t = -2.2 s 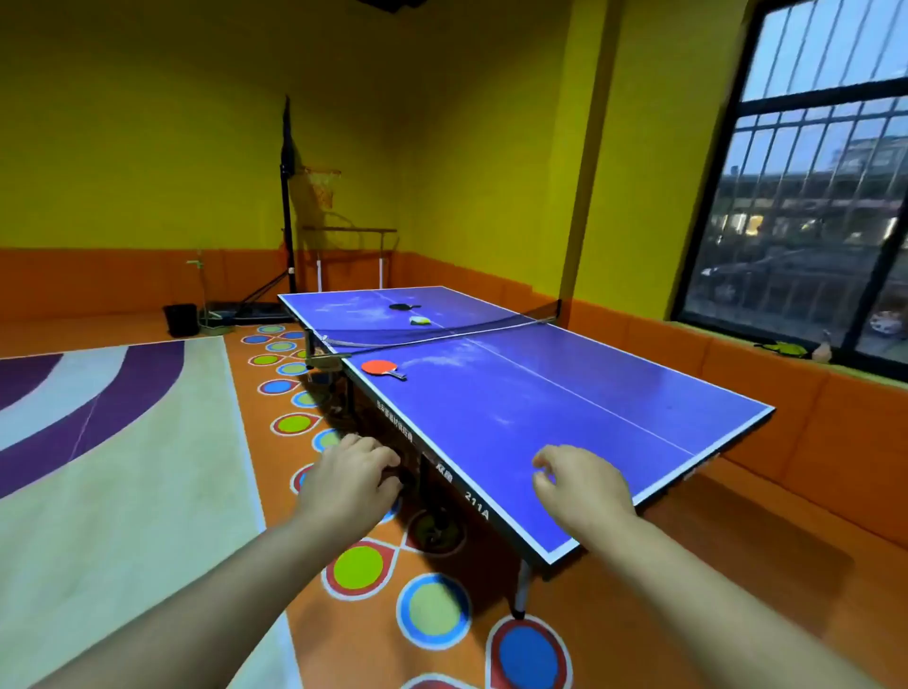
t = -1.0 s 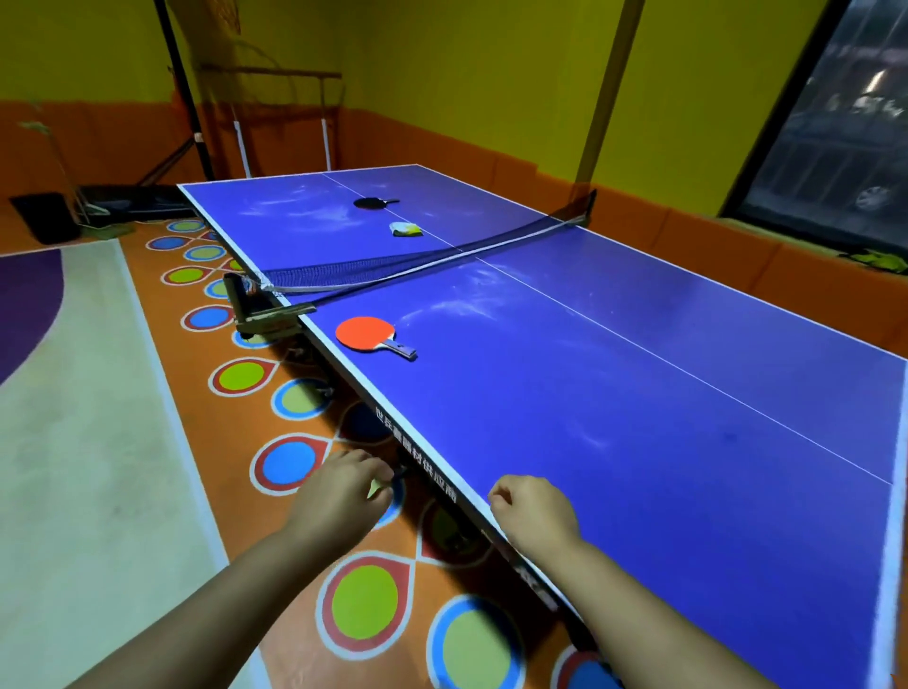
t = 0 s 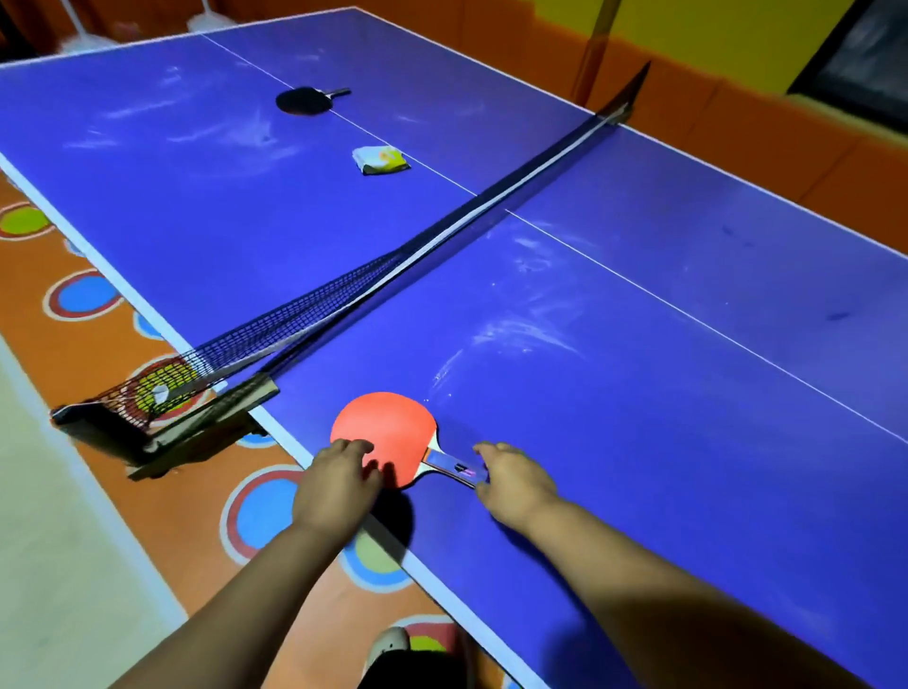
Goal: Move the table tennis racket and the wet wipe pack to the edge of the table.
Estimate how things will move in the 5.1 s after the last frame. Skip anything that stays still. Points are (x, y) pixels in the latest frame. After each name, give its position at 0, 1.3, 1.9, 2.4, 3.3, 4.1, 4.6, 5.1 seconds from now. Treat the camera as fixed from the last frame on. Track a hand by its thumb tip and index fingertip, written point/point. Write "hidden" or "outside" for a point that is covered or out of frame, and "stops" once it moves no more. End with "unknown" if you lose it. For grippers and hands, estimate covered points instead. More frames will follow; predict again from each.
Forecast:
red table tennis racket: (392, 440) (703, 643) outside outside outside outside hidden hidden
left hand: (373, 461)/(367, 437) (654, 583)/(648, 533) outside outside outside outside outside outside
right hand: (480, 473)/(476, 445) outside outside outside outside outside outside outside

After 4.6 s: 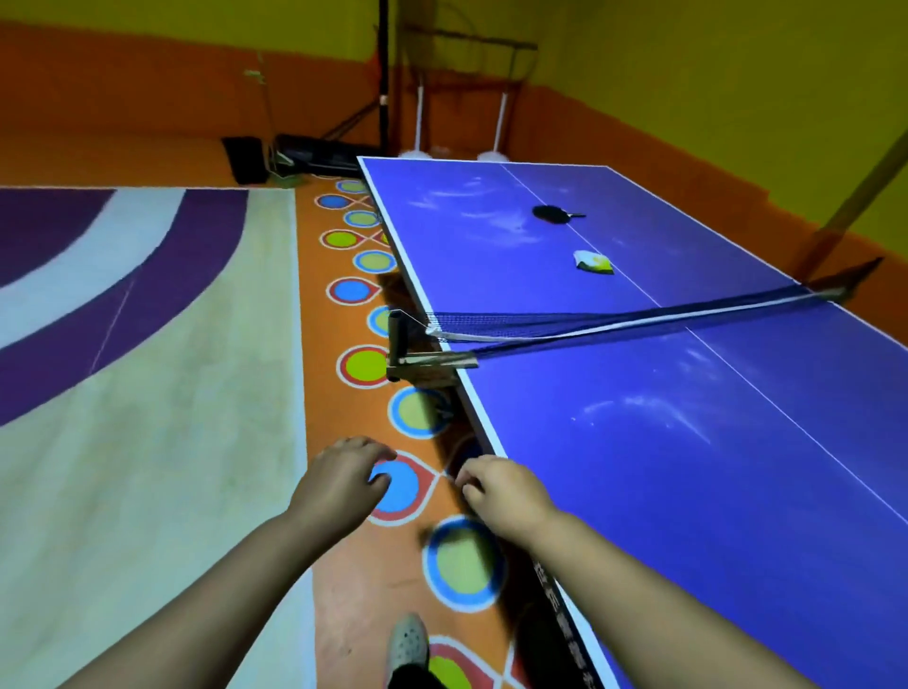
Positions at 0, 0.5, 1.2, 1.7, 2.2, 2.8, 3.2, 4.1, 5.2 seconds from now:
black and red table tennis racket: (553, 214) (553, 214) (553, 214) (553, 214) (553, 214) (549, 214) (552, 209) (581, 263) (563, 252)
white and yellow wet wipe pack: (593, 263) (593, 263) (593, 263) (593, 263) (593, 263) (593, 263) (593, 263) (593, 263) (558, 254)
left hand: (387, 464)/(395, 443) (305, 288)/(310, 279) (340, 205)/(347, 203) (428, 197)/(436, 197) (499, 193)/(504, 193) (533, 205)/(531, 206) (540, 198)/(540, 194) (569, 236)/(576, 237) (551, 238)/(550, 237)
right hand: (467, 482)/(457, 479) (372, 274)/(366, 278) (385, 231)/(381, 235) (461, 222)/(458, 226) (513, 204)/(509, 213) (540, 213)/(544, 212) (540, 213)/(543, 210) (569, 257)/(574, 266) (538, 245)/(537, 256)

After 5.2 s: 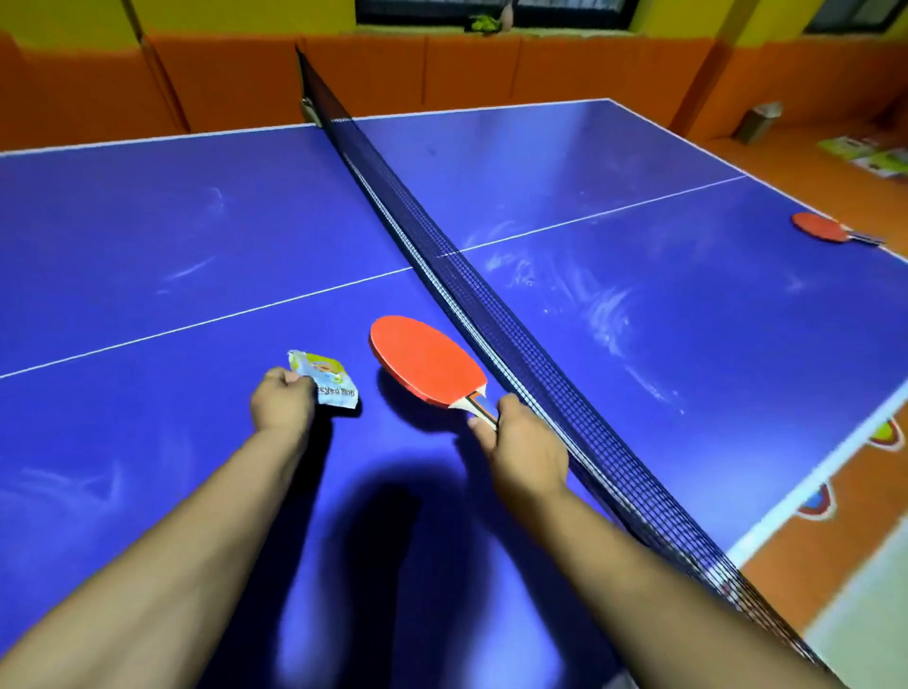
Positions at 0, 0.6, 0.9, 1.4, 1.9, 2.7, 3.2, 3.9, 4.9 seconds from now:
black and red table tennis racket: (428, 364) (882, 534) outside outside outside outside outside (840, 209) (869, 198)
white and yellow wet wipe pack: (325, 379) (761, 524) outside outside outside outside outside (885, 208) (870, 197)
left hand: (303, 386)/(306, 386) (753, 537)/(763, 543) outside outside outside outside (897, 229)/outside (878, 222)/(893, 217) (871, 216)/(860, 214)
right hand: (472, 411)/(498, 417) outside outside outside outside outside outside (847, 221)/(842, 221) (870, 211)/(855, 209)

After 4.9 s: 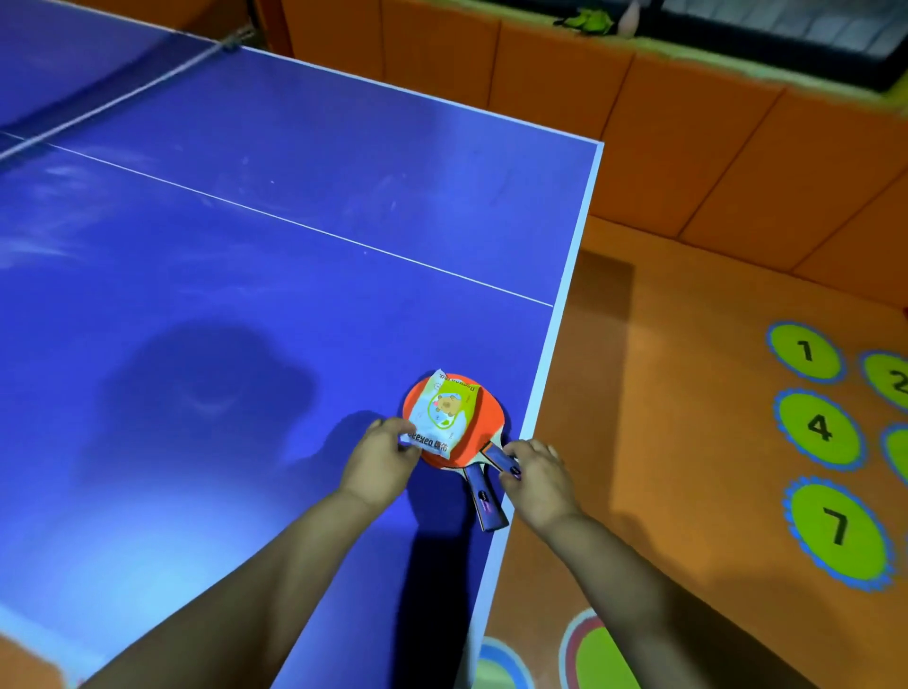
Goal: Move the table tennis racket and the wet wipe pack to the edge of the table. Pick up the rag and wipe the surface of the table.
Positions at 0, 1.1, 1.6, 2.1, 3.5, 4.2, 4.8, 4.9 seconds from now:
green and black rag: (587, 21) (587, 21) (587, 21) (587, 21) (587, 21) (589, 15) outside outside
left hand: (411, 445)/(415, 430) (768, 500)/(780, 496) (806, 318)/(808, 315) (810, 179)/(807, 178) (647, 7)/(645, 8) (590, 3)/(590, 0) outside outside
right hand: (504, 467)/(502, 445) (855, 489)/(836, 487) (865, 335)/(851, 342) (860, 195)/(850, 203) (669, 21)/(665, 26) (592, 24)/(587, 20) outside outside

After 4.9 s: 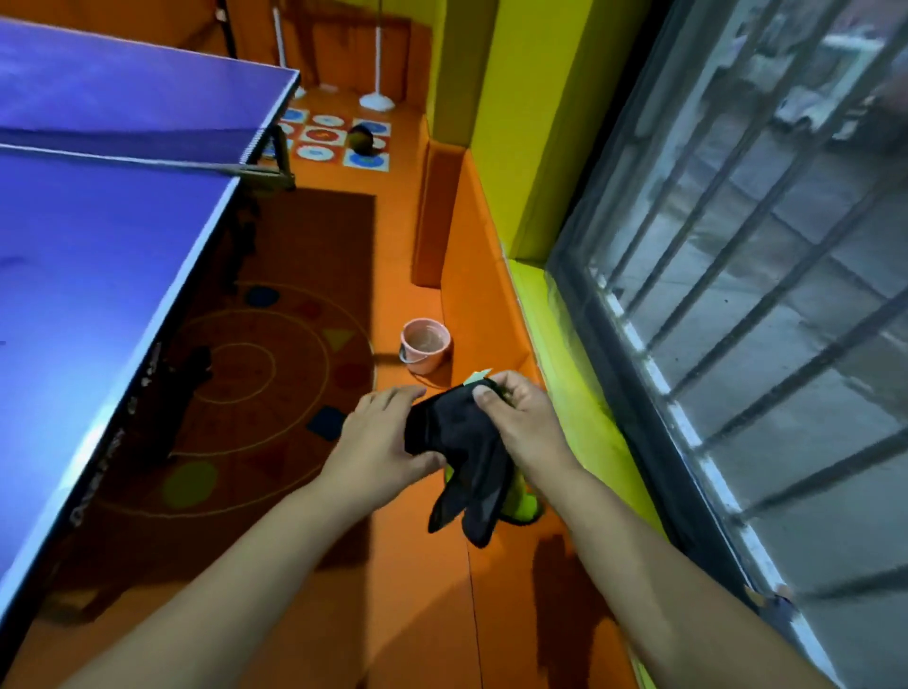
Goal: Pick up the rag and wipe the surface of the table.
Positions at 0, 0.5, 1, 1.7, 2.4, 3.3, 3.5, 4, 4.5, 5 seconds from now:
green and black rag: (471, 455) (53, 466) outside outside outside outside outside outside outside outside
left hand: (443, 453)/(425, 385) outside outside outside outside outside outside outside outside outside
right hand: (474, 391)/(476, 399) (5, 392)/(20, 394) outside outside outside outside outside outside outside outside

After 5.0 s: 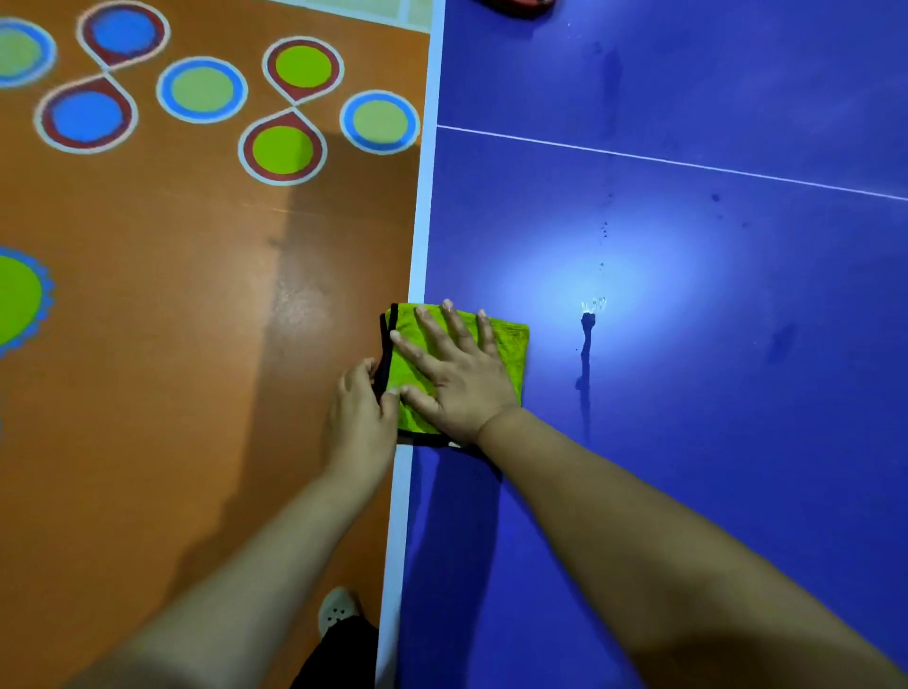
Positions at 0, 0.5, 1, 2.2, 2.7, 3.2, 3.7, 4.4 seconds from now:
green and black rag: (455, 374) (464, 182) (511, 179) outside (584, 524) (593, 269) (598, 173) (663, 424)
left hand: (388, 389)/(373, 363) (436, 296)/(402, 273) (424, 292)/(405, 272) outside (503, 541)/(505, 491) (560, 340)/(532, 294) (571, 317)/(546, 275) (615, 473)/(623, 420)
right hand: (402, 386)/(398, 333) (421, 186)/(417, 145) (471, 184)/(472, 144) outside (537, 552)/(526, 481) (553, 279)/(551, 229) (563, 182)/(561, 142) (622, 449)/(608, 387)

